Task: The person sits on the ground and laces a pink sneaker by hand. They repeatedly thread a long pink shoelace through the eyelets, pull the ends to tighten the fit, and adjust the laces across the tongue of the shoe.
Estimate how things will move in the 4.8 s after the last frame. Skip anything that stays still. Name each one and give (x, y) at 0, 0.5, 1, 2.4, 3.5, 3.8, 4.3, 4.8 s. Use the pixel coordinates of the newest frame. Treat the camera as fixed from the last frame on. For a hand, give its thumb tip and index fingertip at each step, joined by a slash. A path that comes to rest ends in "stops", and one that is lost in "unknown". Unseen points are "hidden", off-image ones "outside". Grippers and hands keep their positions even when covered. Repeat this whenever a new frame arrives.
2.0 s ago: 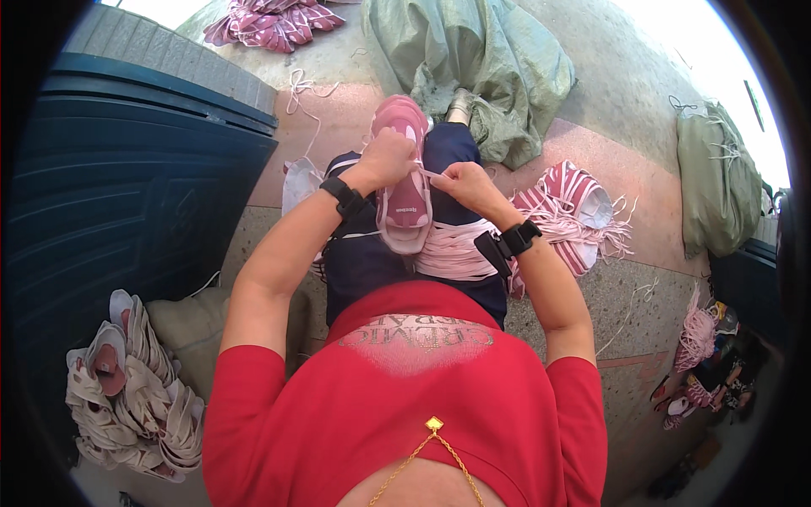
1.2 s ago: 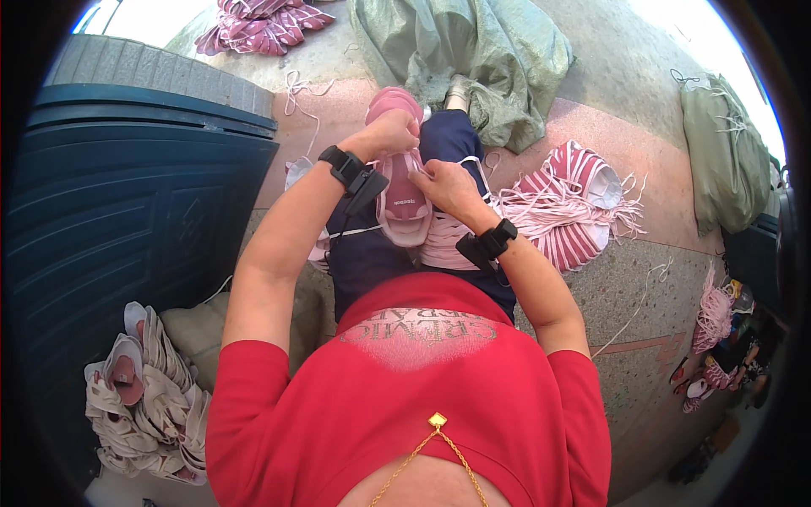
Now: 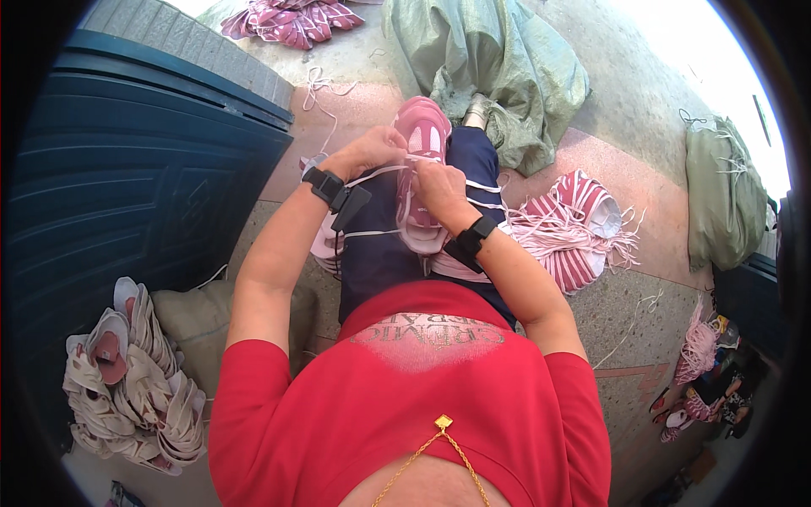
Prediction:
long pink shoelace: (416, 160) (436, 161) (432, 166) (422, 166) (425, 168) (447, 174) (434, 160) (430, 169)
left hand: (404, 153)/(405, 150) (392, 144)/(393, 139) (217, 73)/(212, 92) (395, 177)/(392, 177) (411, 187)/(405, 178) (439, 177)/(434, 170) (448, 141)/(441, 136) (411, 154)/(415, 138)

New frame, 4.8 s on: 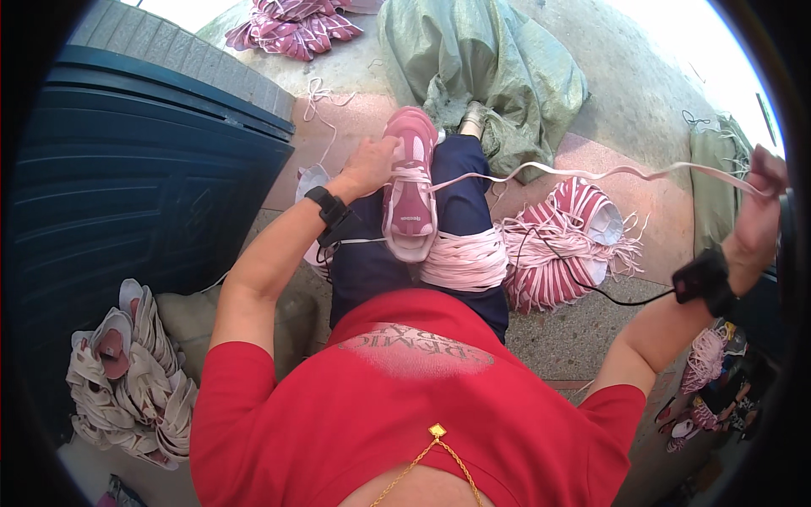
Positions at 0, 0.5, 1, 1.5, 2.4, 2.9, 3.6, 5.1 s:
left hand: (398, 163)/(402, 147) (385, 169)/(388, 149) (399, 160)/(405, 153) (213, 85)/(214, 98) (380, 192)/(383, 197) (381, 187)/(377, 188) (397, 190)/(396, 181) (389, 169)/(393, 161)

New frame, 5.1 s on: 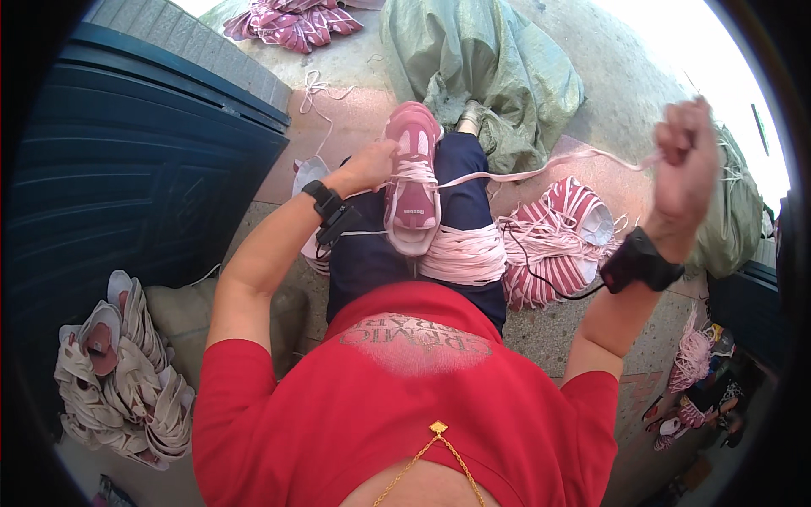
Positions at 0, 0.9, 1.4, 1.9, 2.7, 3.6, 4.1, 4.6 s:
left hand: (392, 163)/(396, 154) (389, 166)/(390, 165) (406, 153)/(389, 177) (227, 101)/(239, 107) (407, 194)/(402, 185) (407, 190)/(410, 183) (390, 178)/(394, 173) (403, 180)/(409, 180)
right hand: (699, 110)/(692, 113) (686, 107)/(693, 144) unknown

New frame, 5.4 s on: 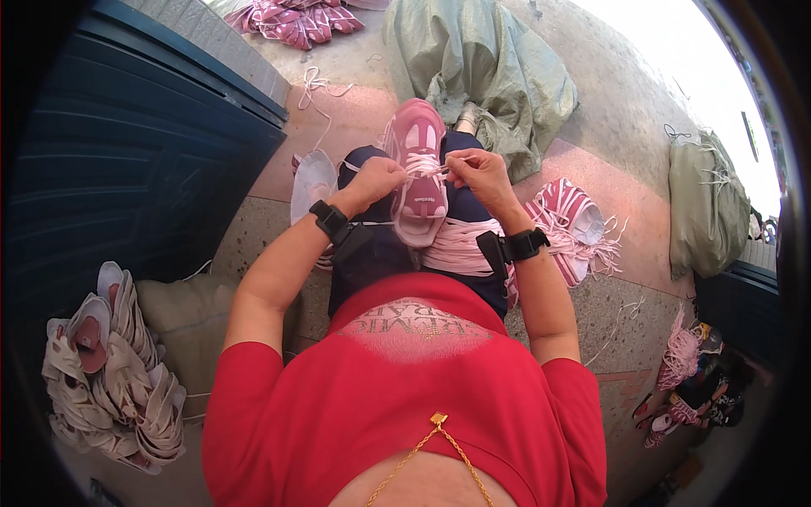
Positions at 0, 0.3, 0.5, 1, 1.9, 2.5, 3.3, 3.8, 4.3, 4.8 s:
left hand: (406, 176)/(406, 180) (411, 175)/(410, 184) (412, 176)/(410, 184) (418, 173)/(418, 167) (420, 167)/(418, 171) (171, 156)/(177, 154) (417, 171)/(417, 171) (429, 172)/(434, 164) (412, 155)/(411, 154) (148, 74)/(164, 72)
right hand: (448, 159)/(444, 158) (444, 159)/(440, 158) (442, 160)/(437, 159) (429, 164)/(426, 166) (430, 186)/(431, 181) (657, 263)/(655, 270) (442, 178)/(443, 170) (441, 159)/(441, 158) (435, 171)/(429, 167) (433, 175)/(435, 162)

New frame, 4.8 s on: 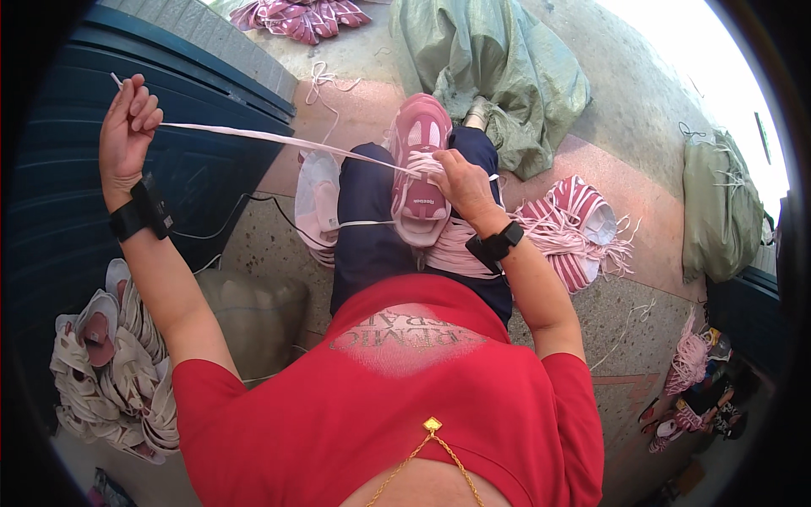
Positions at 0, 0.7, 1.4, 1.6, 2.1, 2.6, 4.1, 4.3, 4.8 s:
left hand: (140, 83)/(156, 79) (415, 180)/(413, 175) (402, 165)/(393, 170) (327, 113)/(326, 128) (306, 128)/(313, 130) (390, 182)/(387, 182) (457, 142)/(455, 138) (457, 145)/(455, 143) (401, 170)/(399, 174)
right hand: (436, 174)/(438, 160) (442, 186)/(449, 185) (466, 173)/(478, 187) (491, 169)/(497, 180) (457, 190)/(456, 199) (447, 183)/(449, 184) (442, 189)/(440, 181) (471, 162)/(472, 154) (514, 137)/(506, 140)

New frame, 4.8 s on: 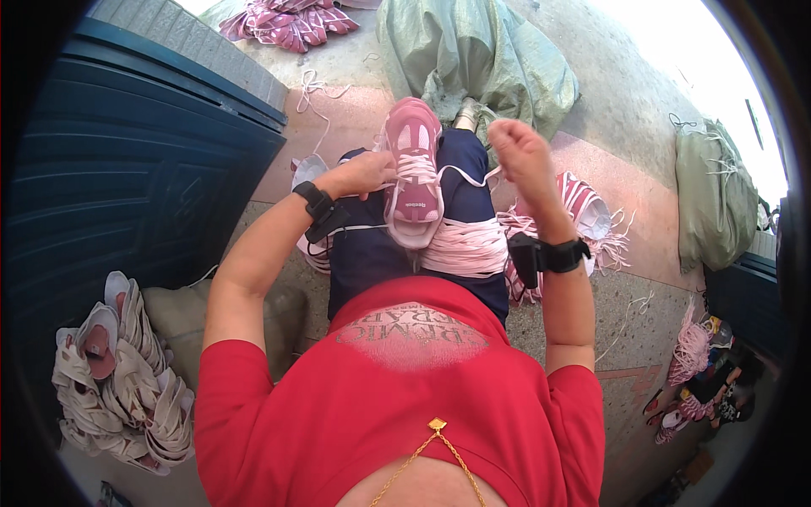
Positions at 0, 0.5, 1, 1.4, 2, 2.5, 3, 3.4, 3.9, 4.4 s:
left hand: (392, 173)/(390, 177) (362, 180)/(360, 180) (420, 172)/(427, 155) (413, 116)/(421, 111) (267, 63)/(276, 64) (369, 167)/(369, 173) (378, 191)/(379, 197) (381, 192)/(375, 194) (394, 200)/(385, 193) (420, 185)/(417, 178)
right hand: (500, 135)/(493, 138) (398, 194)/(405, 194) (700, 37)/(714, 89) (686, 38)/(688, 77) (657, 103)/(652, 106) (453, 192)/(455, 195) (440, 187)/(441, 189) (439, 189)/(442, 188) (438, 200)/(445, 192) (443, 198)/(441, 191)

